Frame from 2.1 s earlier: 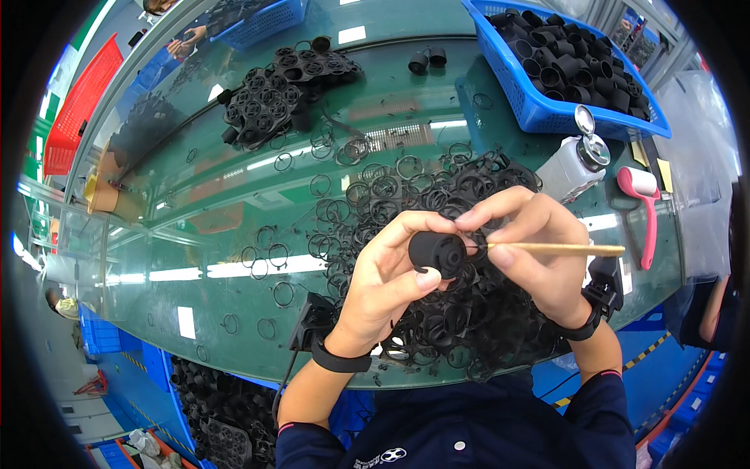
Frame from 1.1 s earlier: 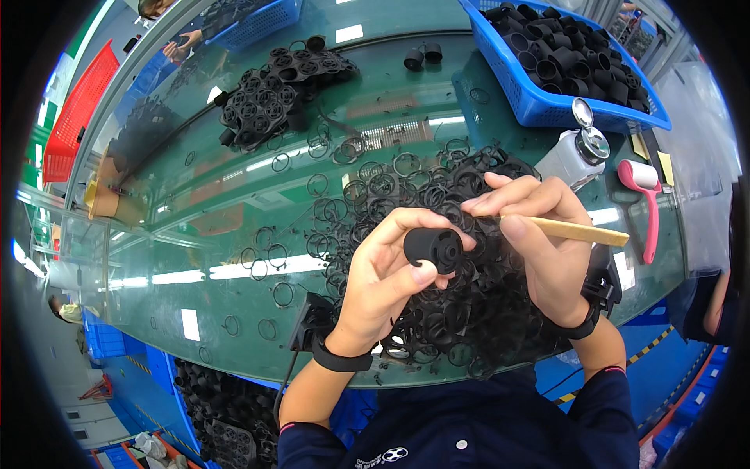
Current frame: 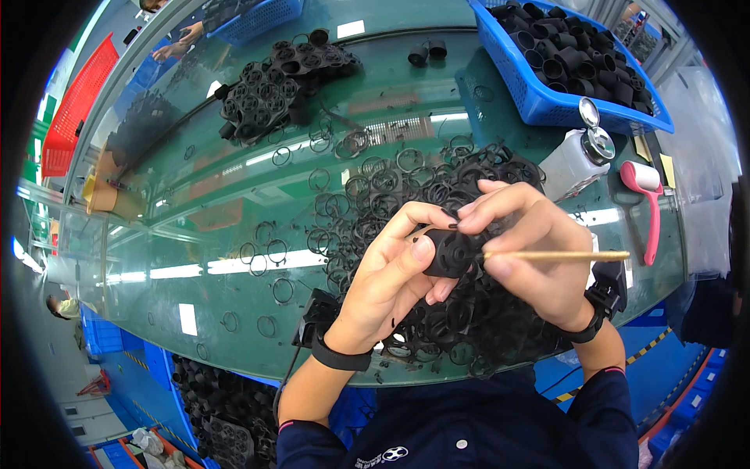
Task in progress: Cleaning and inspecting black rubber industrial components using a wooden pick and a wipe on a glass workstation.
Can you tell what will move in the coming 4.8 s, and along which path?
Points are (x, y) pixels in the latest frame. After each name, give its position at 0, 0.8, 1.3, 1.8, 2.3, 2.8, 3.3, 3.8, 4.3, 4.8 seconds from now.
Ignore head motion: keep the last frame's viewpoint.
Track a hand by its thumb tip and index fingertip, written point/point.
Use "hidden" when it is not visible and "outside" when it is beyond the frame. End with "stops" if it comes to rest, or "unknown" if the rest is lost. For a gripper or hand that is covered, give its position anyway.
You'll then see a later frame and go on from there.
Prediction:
wooden pick with metal tip: (553, 256) (517, 325) (544, 255) (513, 312) (553, 231) (526, 225) (521, 231) (515, 231) (530, 210) (605, 129)
black rubber cup: (448, 253) (441, 253) (431, 237) (438, 233) (430, 232) (447, 232) (432, 217) (459, 212) (472, 182) (562, 78)
left hand: (426, 238)/(448, 219) (433, 228)/(446, 227) (401, 229)/(424, 210) (421, 241)/(424, 209) (403, 233)/(424, 197) (449, 263)/(415, 189) (433, 239)/(398, 179) (412, 217)/(406, 191) (443, 233)/(430, 235) (429, 237)/(421, 234)
right hand: (487, 260)/(497, 250) (466, 274)/(467, 278) (477, 258)/(486, 250) (466, 255)/(479, 251) (496, 213)/(489, 195) (487, 205)/(477, 195) (479, 217)/(468, 190) (464, 232)/(467, 191) (484, 198)/(483, 163) (569, 102)/(577, 75)

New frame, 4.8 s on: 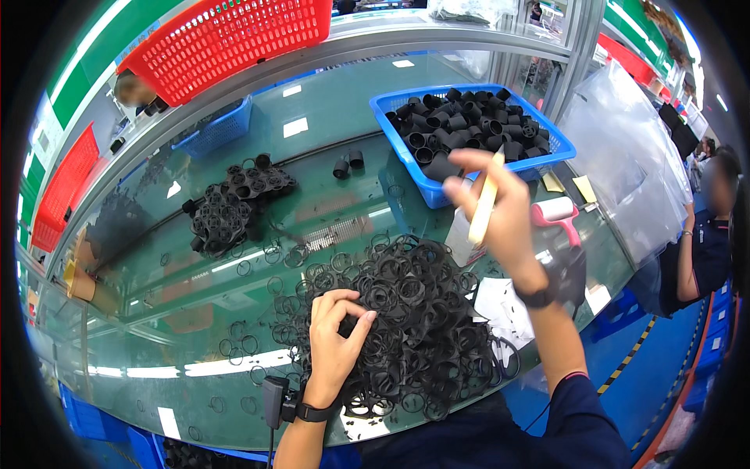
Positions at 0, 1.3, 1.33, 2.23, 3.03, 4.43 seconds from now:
wooden pick with metal tip: (486, 196) (413, 288) (408, 287) (399, 296) (400, 320) (435, 293)
black molded rubber sheet: (237, 203) (237, 203) (237, 203) (255, 195) (307, 266) (313, 328)
left hand: (367, 316)/(359, 315) (303, 285)/(294, 277) (297, 283)/(286, 273) (235, 185)/(223, 190) (215, 221)/(250, 216) (378, 315)/(364, 279)
right hand: (450, 187)/(457, 160) (394, 279)/(380, 263) (390, 281)/(376, 265) (384, 305)/(373, 289) (381, 320)/(379, 244) (399, 303)/(388, 279)

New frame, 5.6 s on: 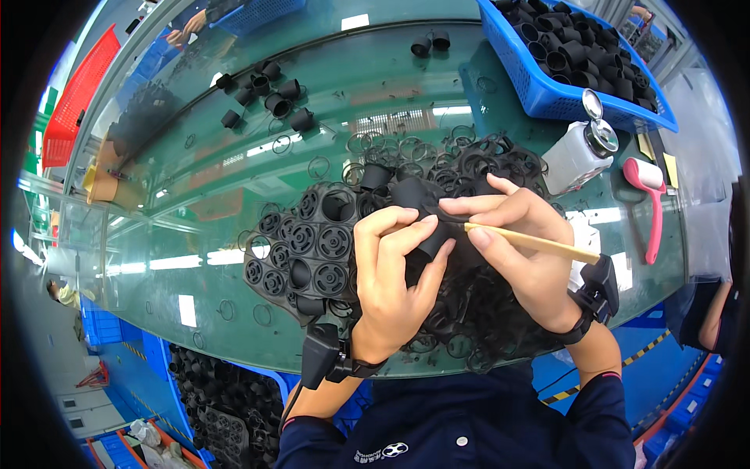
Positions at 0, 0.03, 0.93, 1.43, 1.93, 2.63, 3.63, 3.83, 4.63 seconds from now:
wooden pick with metal tip: (527, 242) (526, 243) (524, 251) (533, 230) (514, 262) (542, 266) (520, 306) (541, 233) (538, 257)
left hand: (440, 242)/(433, 218) (440, 242)/(433, 218) (439, 248)/(436, 229) (440, 244)/(444, 220) (445, 247)/(441, 231) (413, 243)/(420, 198) (417, 237)/(431, 206) (416, 242)/(432, 210) (410, 238)/(422, 207)
right hand: (478, 229)/(482, 225) (476, 232)/(480, 228) (465, 232)/(476, 230) (474, 222)/(484, 224) (467, 226)/(480, 225) (475, 251)/(492, 238) (462, 260)/(469, 262) (483, 234)/(492, 232) (470, 255)/(483, 250)

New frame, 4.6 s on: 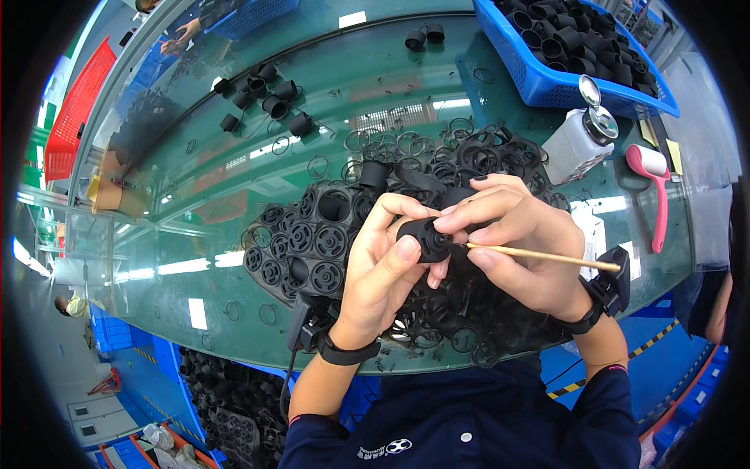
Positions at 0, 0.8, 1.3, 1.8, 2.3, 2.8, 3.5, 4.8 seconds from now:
wooden pick with metal tip: (539, 256) (539, 250) (536, 251) (530, 260) (538, 258) (511, 329) (518, 286) (532, 246)
black rubber cup: (425, 240) (430, 246) (436, 245) (435, 245) (437, 252) (434, 253) (427, 261) (424, 226)
left hand: (408, 241)/(420, 208) (411, 247)/(423, 218) (435, 257)/(427, 223) (440, 261)/(428, 226) (413, 233)/(437, 221) (427, 226)/(438, 222) (412, 208)/(439, 241) (414, 243)/(420, 192)
right hand: (470, 256)/(482, 250) (470, 245)/(480, 230) (467, 259)/(481, 248) (467, 260)/(476, 252) (470, 261)/(478, 255) (457, 273)/(459, 267) (450, 289)/(458, 280) (469, 241)/(477, 236)

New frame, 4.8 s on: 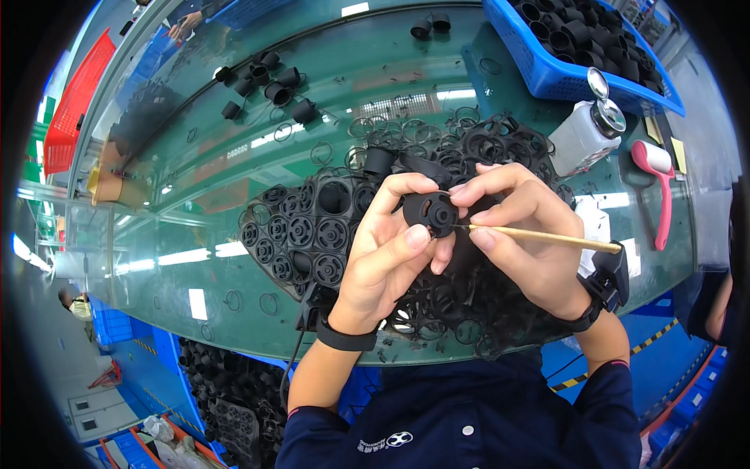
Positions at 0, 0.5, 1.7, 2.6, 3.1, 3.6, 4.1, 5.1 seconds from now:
wooden pick with metal tip: (540, 236) (539, 235) (511, 223) (544, 207) (529, 208) (528, 220) (535, 207) (538, 257)
black rubber cup: (430, 213) (428, 214) (452, 217) hidden hidden hidden hidden hidden
black rubber cup: hidden hidden hidden (439, 216) (432, 218) (432, 220) (423, 219) (435, 229)
left hand: (421, 230)/(426, 179) (426, 236)/(423, 184) (443, 240)/(423, 178) (453, 235)/(439, 199) (451, 229)/(428, 204) (448, 229)/(433, 203) (432, 226)/(416, 201) (417, 226)/(436, 195)
right hand: (476, 230)/(484, 225) (475, 231)/(483, 227) (456, 244)/(457, 189) (557, 179)/(473, 180) (475, 198)/(476, 194) (471, 213)/(475, 208) (489, 192)/(495, 189) (469, 246)/(477, 236)

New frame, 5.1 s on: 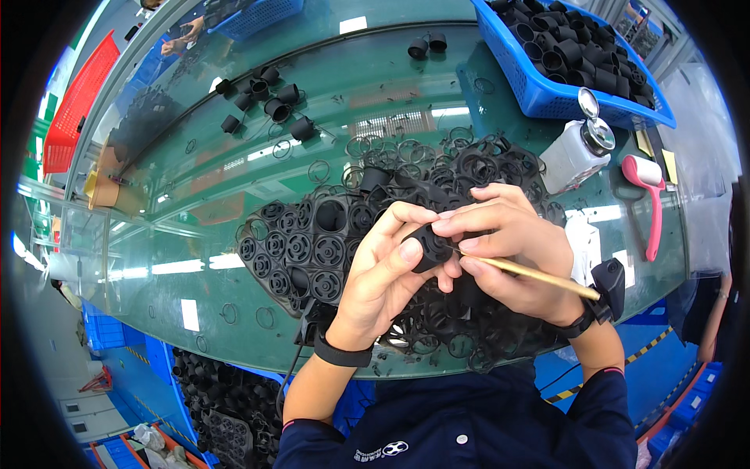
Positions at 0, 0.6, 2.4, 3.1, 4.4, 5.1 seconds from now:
wooden pick with metal tip: (527, 273) (539, 253) (526, 280) (546, 240) (541, 244) (534, 257)
black rubber cup: (429, 247) (437, 257) (440, 259) (438, 248) stops
left hand: (412, 244)/(430, 215) (419, 256)/(440, 230) (440, 265)/(432, 240) (424, 253)/(433, 220) (421, 262)/(433, 219) (435, 257)/(429, 233)
right hand: (462, 263)/(469, 253) (478, 261)/(486, 252) (465, 276)/(471, 268) (485, 240)/(488, 233) (479, 244)/(482, 235) (479, 247)/(485, 244)

